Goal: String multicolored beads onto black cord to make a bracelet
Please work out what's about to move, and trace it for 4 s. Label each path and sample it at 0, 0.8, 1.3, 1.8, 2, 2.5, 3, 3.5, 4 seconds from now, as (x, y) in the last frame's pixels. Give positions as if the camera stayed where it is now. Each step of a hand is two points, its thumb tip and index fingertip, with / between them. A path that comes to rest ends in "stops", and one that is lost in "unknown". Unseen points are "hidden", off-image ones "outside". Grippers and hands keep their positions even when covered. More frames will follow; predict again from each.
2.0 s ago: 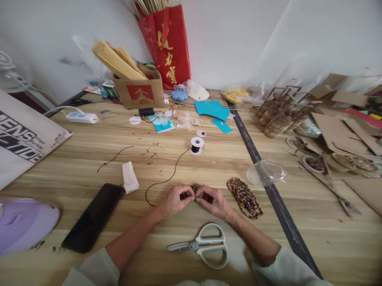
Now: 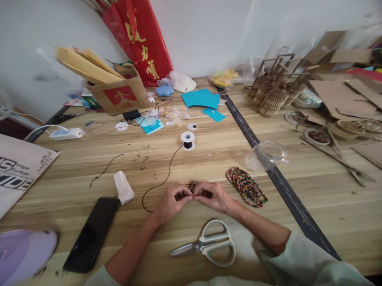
thread strung with multicolored beads: (192, 197) (191, 196) (186, 190) (186, 190) (188, 192) stops
left hand: (191, 197)/(192, 199) (191, 197)/(193, 196) (186, 191)/(185, 192) (187, 191)/(186, 193) (189, 192)/(189, 195) stops
right hand: (193, 198)/(195, 198) (197, 198)/(193, 198) (193, 199)/(189, 198) (193, 196)/(190, 196) (195, 194)/(191, 194) (195, 192)/(191, 191) (196, 191)/(193, 192) (197, 188)/(195, 188) (196, 191)/(194, 192)

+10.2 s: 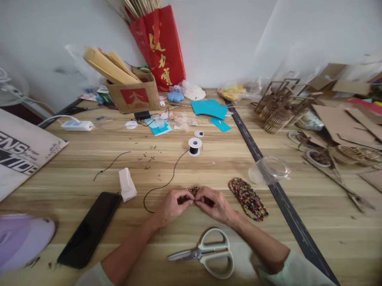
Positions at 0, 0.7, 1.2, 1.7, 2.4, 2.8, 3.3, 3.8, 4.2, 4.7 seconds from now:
thread strung with multicolored beads: (193, 201) (194, 202) (186, 203) (180, 201) (188, 193) (191, 197) (187, 194) (191, 193) (195, 198) (195, 197)
left hand: (192, 201)/(195, 202) (193, 202)/(194, 201) (183, 192)/(189, 196) (175, 193)/(173, 197) (190, 192)/(191, 191) (194, 196)/(194, 198) (187, 193)/(188, 195) (189, 193)/(193, 195) (193, 195)/(197, 198) (194, 196)/(197, 199)
right hand: (196, 202)/(196, 203) (196, 203)/(197, 204) (199, 203)/(198, 206) (201, 197)/(201, 200) (201, 192)/(202, 196) (199, 197)/(200, 200) (199, 198)/(199, 201) (199, 197)/(198, 200) stops

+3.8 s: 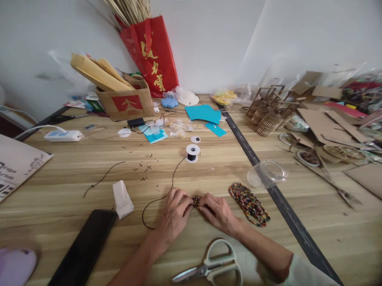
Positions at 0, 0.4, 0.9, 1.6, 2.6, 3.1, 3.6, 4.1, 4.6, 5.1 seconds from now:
right hand: (201, 208)/(200, 211) (202, 210)/(201, 212) (201, 211)/(198, 212) (204, 207)/(201, 210) (206, 209)/(205, 210) (205, 209)/(204, 213) (205, 209)/(203, 212) (204, 206)/(202, 207) (201, 201)/(200, 203) (201, 203)/(198, 204)

